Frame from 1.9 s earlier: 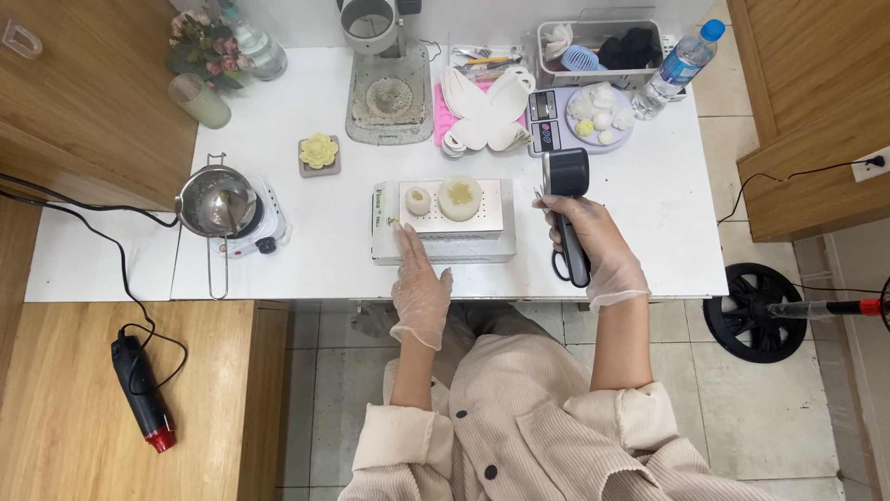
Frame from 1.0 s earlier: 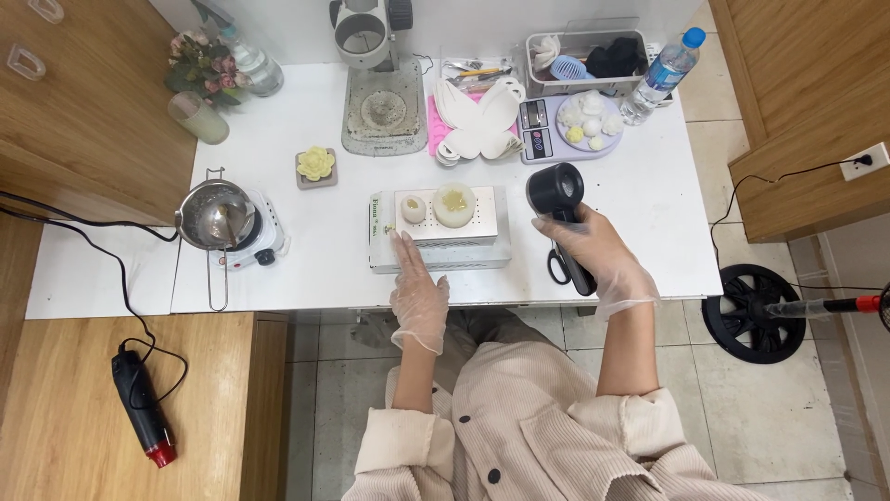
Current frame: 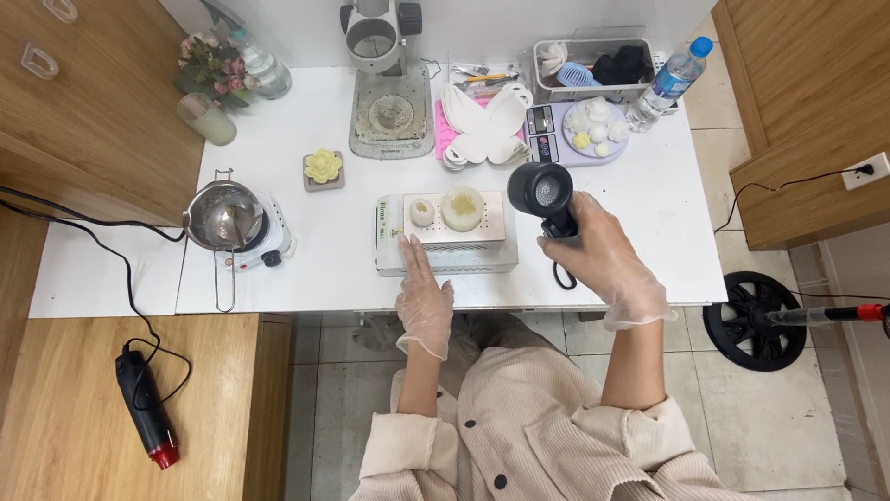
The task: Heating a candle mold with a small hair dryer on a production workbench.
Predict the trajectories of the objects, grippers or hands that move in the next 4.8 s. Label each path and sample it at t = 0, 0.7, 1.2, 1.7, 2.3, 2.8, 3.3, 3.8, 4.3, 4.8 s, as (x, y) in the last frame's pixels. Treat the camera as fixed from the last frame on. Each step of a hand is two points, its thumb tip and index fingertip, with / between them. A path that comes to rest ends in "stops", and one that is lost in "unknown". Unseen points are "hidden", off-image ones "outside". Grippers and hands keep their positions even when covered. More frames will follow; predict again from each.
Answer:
small black hair dryer: (549, 209) (533, 210) (529, 215) (535, 212) (545, 214) (553, 217) (540, 224) (531, 215) (528, 221) (539, 222)
right hand: (541, 241)/(555, 215) (525, 243)/(538, 213) (522, 251)/(535, 216) (526, 246)/(535, 222) (535, 248)/(548, 226) (540, 250)/(551, 227) (531, 256)/(543, 237) (522, 247)/(533, 221) (519, 254)/(532, 229) (528, 253)/(541, 233)

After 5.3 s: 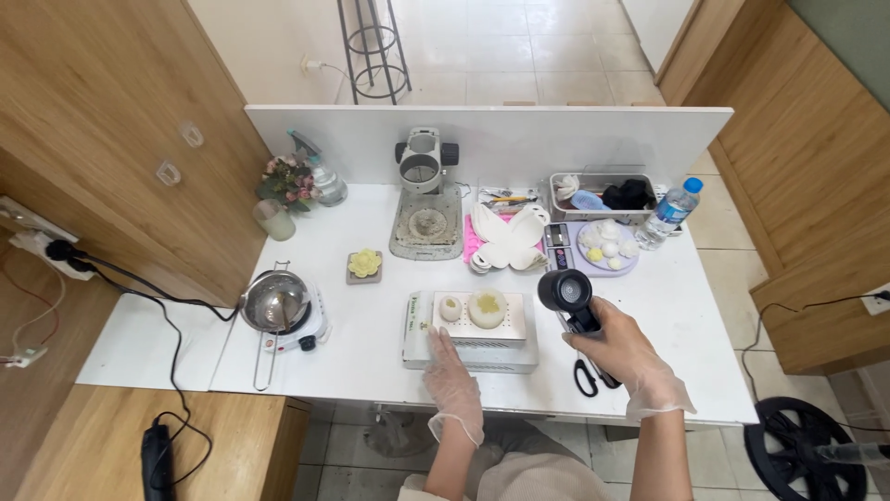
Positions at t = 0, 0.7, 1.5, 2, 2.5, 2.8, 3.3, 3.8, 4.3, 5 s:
small round candle mold: (451, 308) (451, 308) (451, 308) (451, 308) (451, 308) (451, 308) (451, 308) (451, 308) (451, 308) (487, 298)
left hand: (470, 379)/(434, 330) (472, 381)/(441, 330) (465, 381)/(442, 331) (480, 383)/(447, 329) (484, 380)/(450, 325) (483, 381)/(449, 326) (484, 379)/(450, 324) (487, 378)/(452, 323) (489, 377)/(453, 324) (491, 301)/(466, 277)
right hand: (566, 338)/(575, 316) (566, 340)/(577, 315) (580, 353)/(584, 325) (565, 342)/(575, 325) (571, 332)/(579, 311) (564, 328)/(571, 305) (555, 317)/(562, 299) (559, 321)/(565, 302) (553, 322)/(557, 301) (550, 329)/(554, 304)

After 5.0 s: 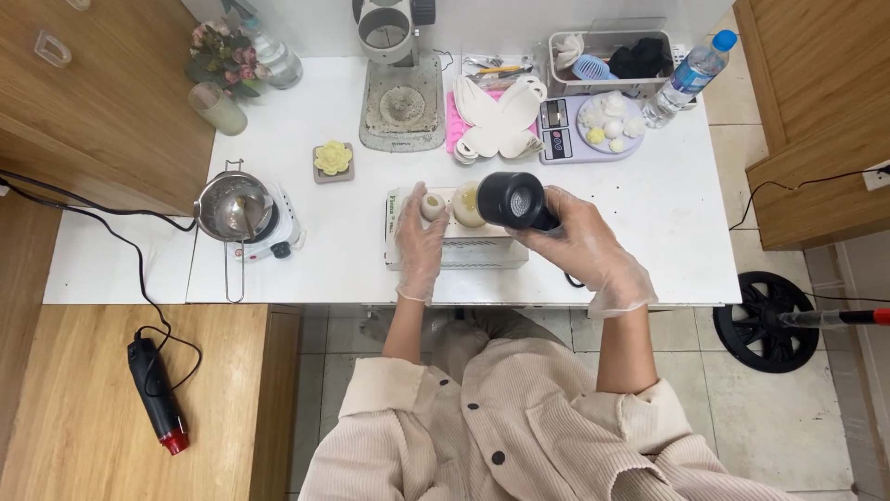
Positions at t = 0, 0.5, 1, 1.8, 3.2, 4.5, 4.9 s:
small black hair dryer: (524, 209) (501, 205) (481, 202) (483, 203) (579, 216) (574, 224) (569, 226)
small round candle mold: (432, 206) (435, 207) (436, 210) (438, 207) (512, 248) stops
left hand: (450, 209)/(422, 182) (451, 210)/(431, 185) (450, 213)/(435, 187) (453, 223)/(432, 186) (523, 271)/(509, 215) (532, 273)/(519, 226) (530, 272)/(515, 226)
right hand: (514, 235)/(520, 206) (490, 228)/(498, 205) (467, 219)/(479, 205) (467, 222)/(482, 206) (567, 254)/(571, 230) (564, 264)/(565, 237) (559, 266)/(557, 234)

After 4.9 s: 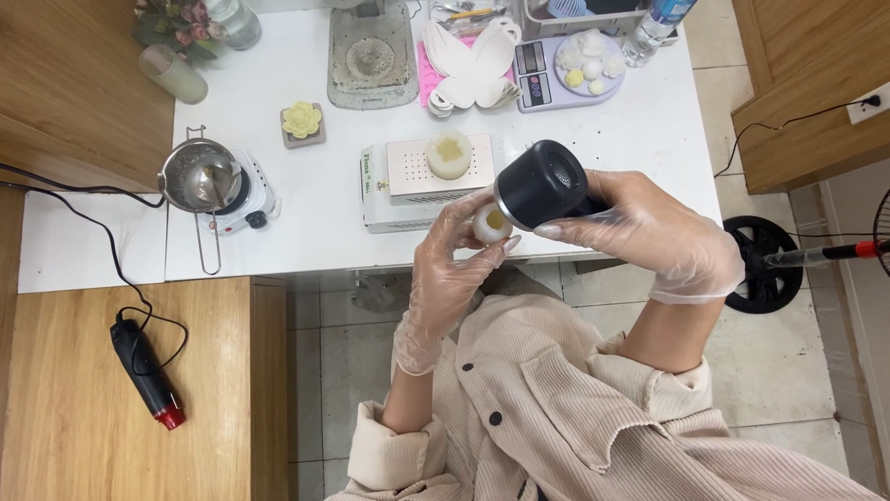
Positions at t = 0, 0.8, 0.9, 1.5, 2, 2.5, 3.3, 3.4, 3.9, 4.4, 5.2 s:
small black hair dryer: (555, 193) (543, 197) (542, 197) (527, 218) (525, 220) (521, 221) (526, 209) (530, 202) (546, 181) (539, 169) (536, 144)
small round candle mold: (491, 224) (493, 228) (499, 224) (510, 259) (504, 258) (505, 256) (451, 217) (434, 198) (420, 173) (427, 173) (420, 174)
left hand: (514, 244)/(497, 194) (506, 246)/(488, 195) (503, 246)/(485, 195) (502, 261)/(482, 218) (496, 264)/(476, 222) (497, 266)/(475, 223) (464, 237)/(443, 206) (451, 214)/(430, 188) (433, 187)/(412, 164) (441, 189)/(419, 166) (444, 199)/(408, 167)
right hand: (544, 236)/(543, 202) (532, 236)/(535, 209) (532, 236)/(532, 209) (514, 253)/(520, 232) (511, 253)/(516, 234) (507, 253)/(515, 235) (510, 243)/(522, 230) (515, 235)/(523, 219) (526, 212)/(533, 203) (518, 201)/(528, 190) (510, 168)/(523, 153)

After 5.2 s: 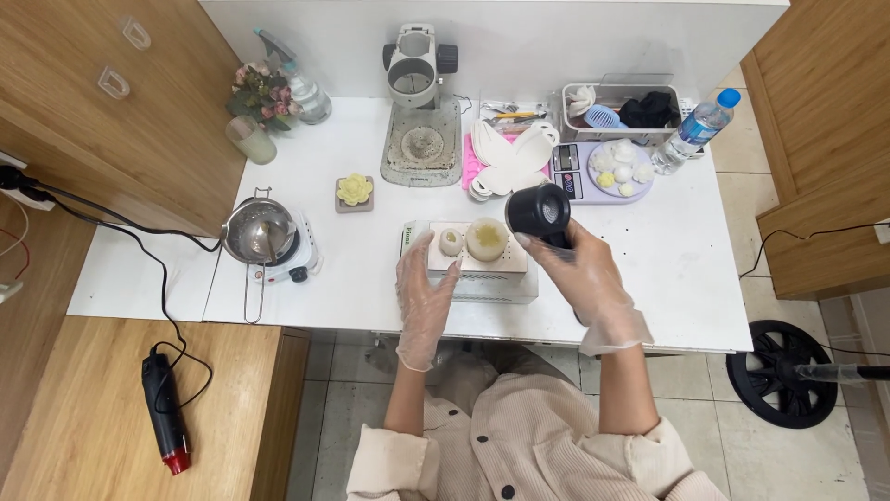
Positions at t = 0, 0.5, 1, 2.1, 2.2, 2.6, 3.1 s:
small black hair dryer: (547, 225) (562, 218) (567, 225) (556, 251) (557, 254) (621, 295) (765, 400)
left hand: (462, 266)/(432, 234) (464, 286)/(440, 256) (461, 291)/(443, 263) (491, 302)/(473, 268) (497, 301)/(478, 268) (557, 295)/(549, 261) (723, 333)/(730, 324)
right hand: (522, 244)/(535, 232) (534, 235)/(552, 227) (543, 242)/(561, 234) (532, 268)/(548, 267) (533, 270)/(550, 268) (592, 309)/(609, 304) (752, 418)/(738, 397)

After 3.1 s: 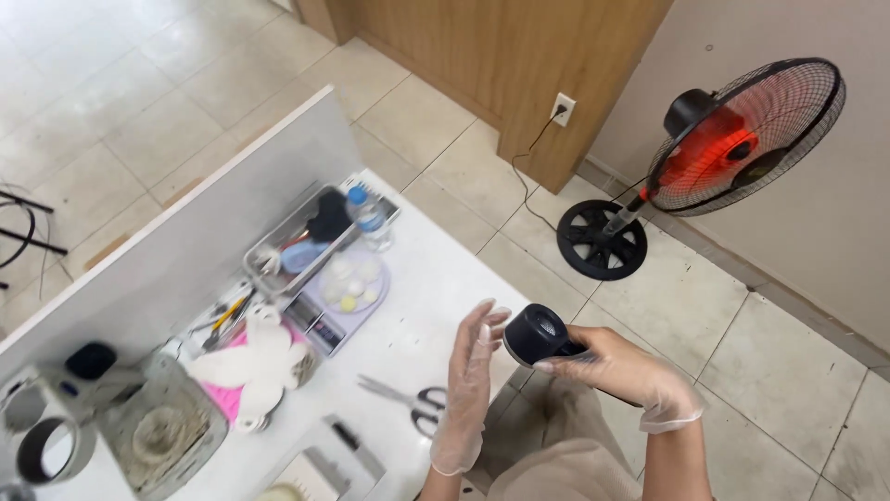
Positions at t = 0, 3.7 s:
small black hair dryer: (548, 340) outside
left hand: (478, 326)/(489, 301) outside
right hand: (543, 369)/(537, 345) (89, 94)/(110, 104)

